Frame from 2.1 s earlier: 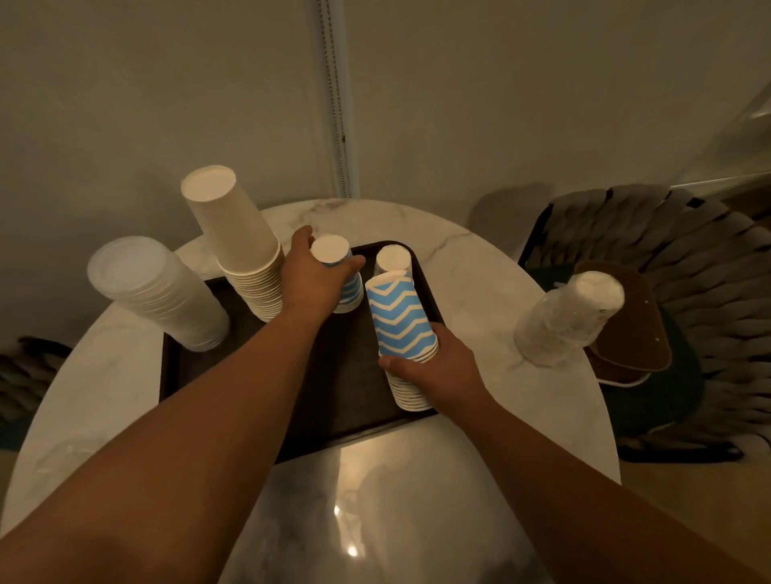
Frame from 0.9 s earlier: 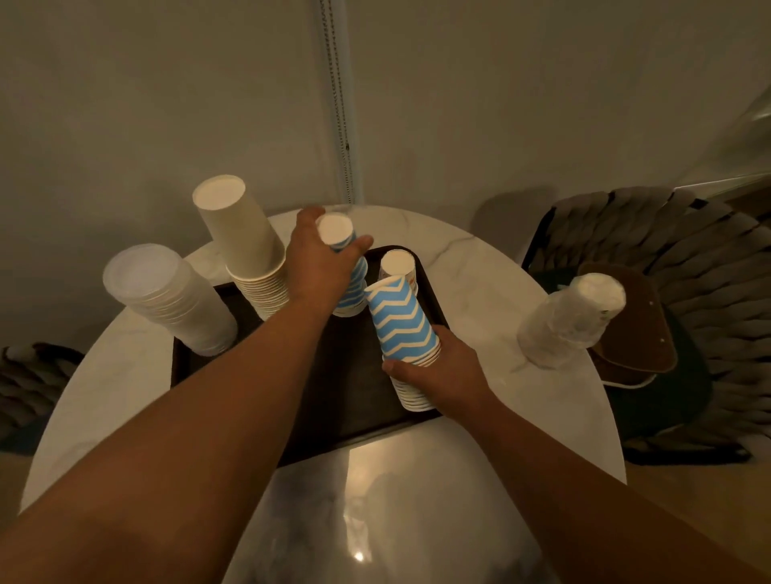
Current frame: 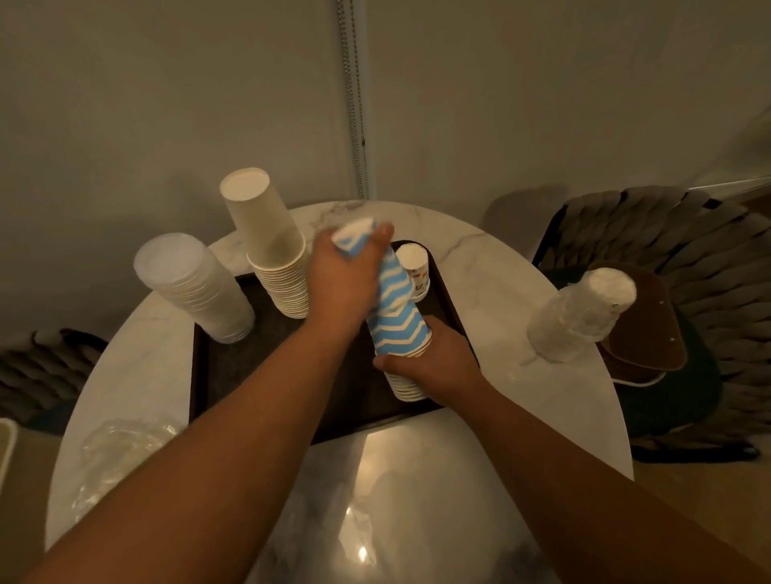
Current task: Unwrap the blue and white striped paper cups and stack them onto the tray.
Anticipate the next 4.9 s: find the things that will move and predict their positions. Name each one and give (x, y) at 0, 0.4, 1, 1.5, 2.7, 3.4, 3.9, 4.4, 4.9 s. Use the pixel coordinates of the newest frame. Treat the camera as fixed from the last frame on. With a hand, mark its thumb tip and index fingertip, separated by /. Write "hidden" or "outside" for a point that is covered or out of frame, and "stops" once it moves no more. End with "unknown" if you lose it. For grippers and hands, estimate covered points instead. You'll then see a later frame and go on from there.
stack of blue and white striped paper cups: (401, 341) (414, 328) (394, 336) (400, 330) (407, 335) (404, 336) (407, 332) (392, 304) (417, 312)
blue and white striped paper cup: (378, 265) (351, 235) hidden hidden hidden hidden hidden hidden hidden
blue and white striped paper cup: hidden hidden (387, 311) (360, 224) hidden hidden hidden hidden hidden
blue and white striped paper cup: hidden hidden hidden hidden (400, 311) (353, 246) hidden hidden hidden
left hand: (387, 216)/(360, 225) (379, 219)/(337, 202) (403, 276)/(377, 270) (378, 184)/(338, 181) (414, 285)/(393, 277) (376, 233)/(339, 215) (394, 292)/(358, 271) (408, 297)/(399, 286) (370, 207)/(344, 211)
right hand: (376, 364)/(399, 333) (391, 358)/(413, 329) (374, 372)/(384, 340) (380, 370)/(401, 332) (381, 367)/(399, 329) (388, 371)/(405, 336) (383, 369)/(400, 334) (399, 321)/(396, 300) (421, 323)/(419, 301)

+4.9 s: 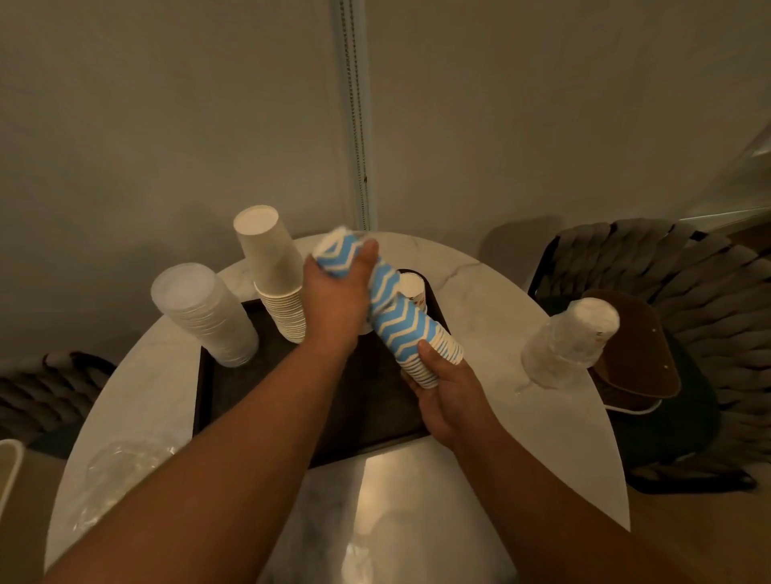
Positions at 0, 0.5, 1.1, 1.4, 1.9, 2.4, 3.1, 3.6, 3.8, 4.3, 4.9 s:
blue and white striped paper cup: hidden hidden (390, 315) (386, 315) (392, 303) (358, 257) hidden hidden hidden hidden hidden
blue and white striped paper cup: hidden hidden hidden hidden hidden hidden (383, 316) (343, 212) (348, 243) (359, 280) hidden
left hand: (369, 241)/(345, 244) (370, 253)/(332, 229) (404, 300)/(373, 282) (394, 299)/(377, 285) (387, 264)/(381, 275) (377, 243)/(346, 211) (387, 289)/(374, 292) (371, 200)/(330, 187) (376, 234)/(337, 217) (366, 239)/(341, 231) (390, 266)/(379, 277)
right hand: (416, 348)/(415, 328) (444, 337)/(429, 330) (423, 336)/(407, 328) (409, 332)/(402, 327) (417, 327)/(411, 316) (439, 335)/(425, 324) (418, 333)/(399, 322) (434, 339)/(421, 327) (437, 339)/(423, 326) (437, 337)/(423, 327) (421, 329)/(406, 315)

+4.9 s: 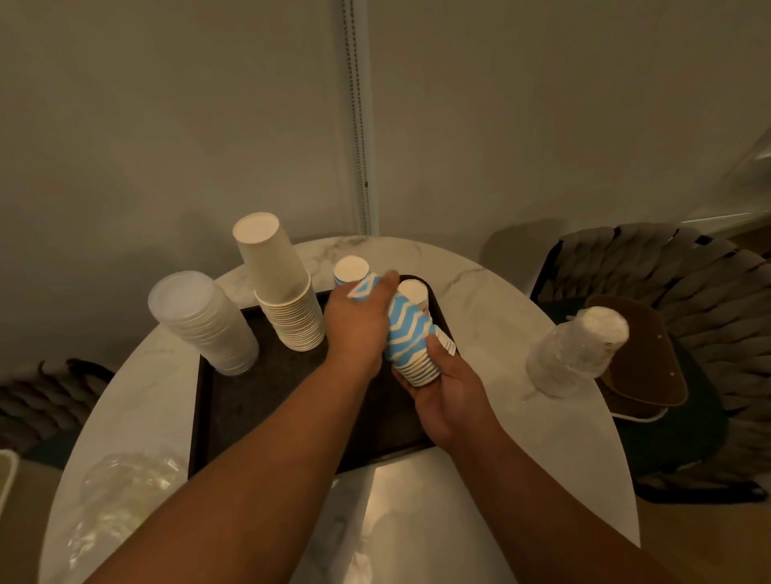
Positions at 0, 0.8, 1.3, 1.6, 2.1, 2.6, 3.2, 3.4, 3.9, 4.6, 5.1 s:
stack of blue and white striped paper cups: (412, 338) (423, 332) (421, 325) (411, 330) (417, 334) (423, 337) (417, 333) (415, 336) (430, 333) (428, 329) (411, 329)
blue and white striped paper cup: (395, 313) (359, 285) hidden hidden hidden hidden hidden hidden hidden hidden hidden
blue and white striped paper cup: hidden hidden hidden (401, 312) (357, 230) (364, 286) hidden hidden hidden hidden hidden
blue and white striped paper cup: hidden hidden hidden hidden hidden hidden (407, 321) (396, 311) (360, 267) hidden hidden
left hand: (394, 274)/(382, 285) (381, 247)/(342, 223) (396, 242)/(366, 237) (403, 276)/(385, 279) (388, 213)/(344, 190) (370, 258)/(348, 238) (406, 280)/(390, 283) (381, 257)/(374, 275) (380, 239)/(351, 215) (401, 256)/(389, 246) (398, 270)/(378, 276)
right hand: (425, 340)/(410, 324) (447, 337)/(437, 327) (445, 329)/(428, 317) (437, 327)/(411, 318) (449, 337)/(427, 326) (453, 340)/(432, 332) (441, 330)/(415, 322) (436, 337)/(420, 323) (460, 335)/(440, 327) (459, 328)/(430, 322) (426, 341)/(412, 322)

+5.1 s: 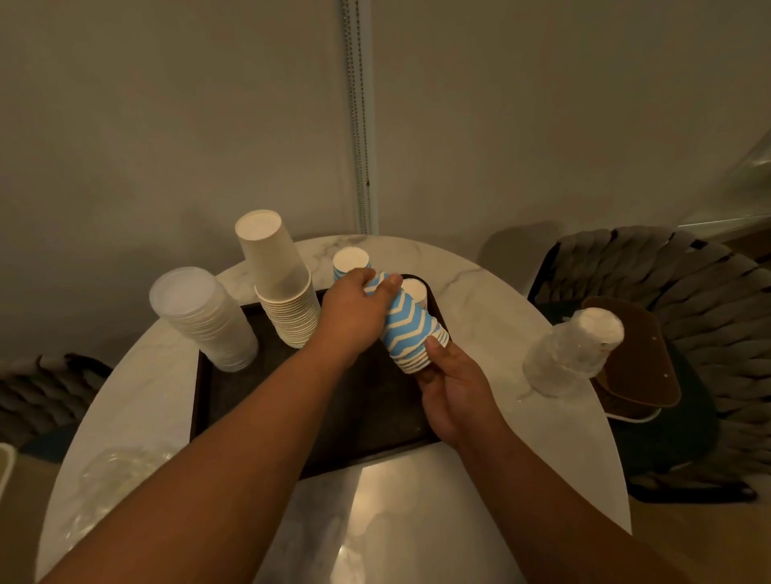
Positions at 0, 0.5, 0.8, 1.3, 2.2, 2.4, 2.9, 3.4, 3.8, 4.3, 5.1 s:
stack of blue and white striped paper cups: (410, 328) (421, 320) (424, 322) (412, 320) (421, 324) (421, 325) (417, 328) (420, 333) (425, 323) (418, 321) (432, 337)
blue and white striped paper cup: (401, 314) (362, 227) (360, 279) hidden hidden hidden hidden hidden hidden hidden hidden
blue and white striped paper cup: hidden hidden hidden hidden hidden hidden (411, 319) (400, 302) (356, 254) hidden hidden
left hand: (398, 269)/(378, 275) (374, 204)/(347, 174) (374, 265)/(356, 232) (397, 256)/(366, 246) (374, 248)/(340, 219) (371, 262)/(341, 234) (410, 276)/(383, 260) (390, 252)/(373, 267) (372, 232)/(343, 205) (376, 237)/(354, 228) (364, 233)/(340, 202)
right hand: (425, 339)/(411, 320) (443, 336)/(431, 322) (447, 338)/(435, 325) (428, 328)/(412, 314) (442, 339)/(434, 327) (442, 340)/(433, 327) (434, 337)/(418, 323) (436, 342)/(422, 324) (447, 339)/(438, 324) (437, 337)/(429, 324) (455, 345)/(440, 333)

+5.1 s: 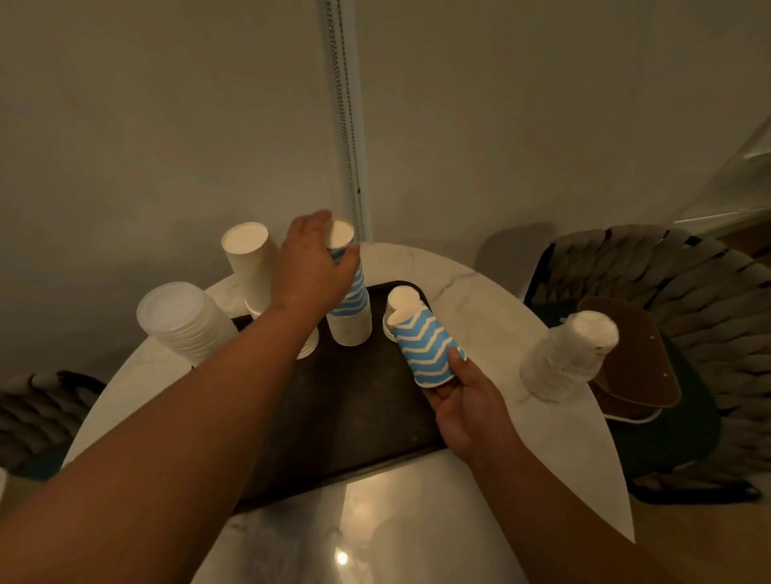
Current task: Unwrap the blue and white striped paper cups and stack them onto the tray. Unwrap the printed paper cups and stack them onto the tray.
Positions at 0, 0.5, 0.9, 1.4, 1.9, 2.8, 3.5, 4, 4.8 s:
stack of blue and white striped paper cups: (425, 346) (409, 344) (365, 285) (352, 285) (344, 290) stops
stack of printed paper cups: (570, 355) (570, 355) (570, 355) (570, 355) (570, 355) (570, 355) (541, 393) outside outside
clear plastic cup sleeve: (567, 358) (567, 358) (567, 358) (567, 358) (567, 358) (567, 358) (539, 389) outside outside
left hand: (353, 243)/(328, 212) (383, 273)/(355, 252) (363, 267)/(339, 242) (354, 269)/(348, 246) (354, 283)/(345, 246) (532, 415)/(510, 370) (570, 392)/(537, 371) outside/(356, 533) (364, 582)/(336, 521)
right hand: (448, 353)/(433, 341) (434, 346)/(414, 337) (387, 365)/(389, 365) (384, 434)/(392, 379) (385, 434)/(392, 379) (552, 427)/(588, 401) (509, 445)/(524, 400) outside/(350, 554) outside

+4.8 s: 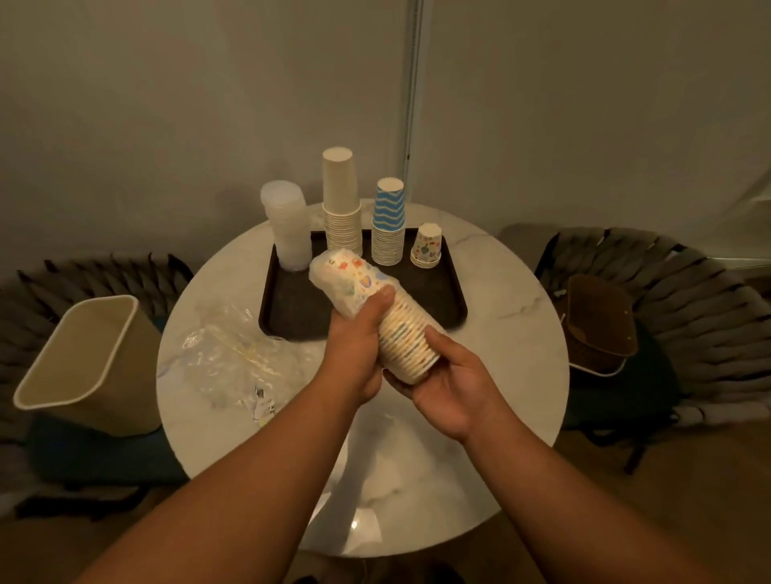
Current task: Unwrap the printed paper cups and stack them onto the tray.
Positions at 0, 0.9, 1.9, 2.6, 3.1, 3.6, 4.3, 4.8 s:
stack of printed paper cups: (378, 314) (337, 287) (357, 297) (409, 317) (438, 332) (481, 356) (477, 343) (477, 343)
clear plastic cup sleeve: (376, 312) (375, 303) (385, 308) (388, 303) (425, 319) (490, 340) (503, 270) (300, 253)
left hand: (392, 295)/(377, 287) (336, 258)/(333, 270) (364, 266)/(331, 281) (314, 227)/(330, 257) (438, 287)/(418, 261) (504, 325)/(491, 307) (556, 225)/(515, 193) (233, 137)/(225, 158)
right hand: (418, 329)/(395, 321) (471, 312)/(492, 295) (387, 319)/(392, 295) (439, 327)/(423, 306) (457, 323)/(432, 324) (487, 342)/(480, 338) (497, 276)/(557, 238) (365, 329)/(368, 324)

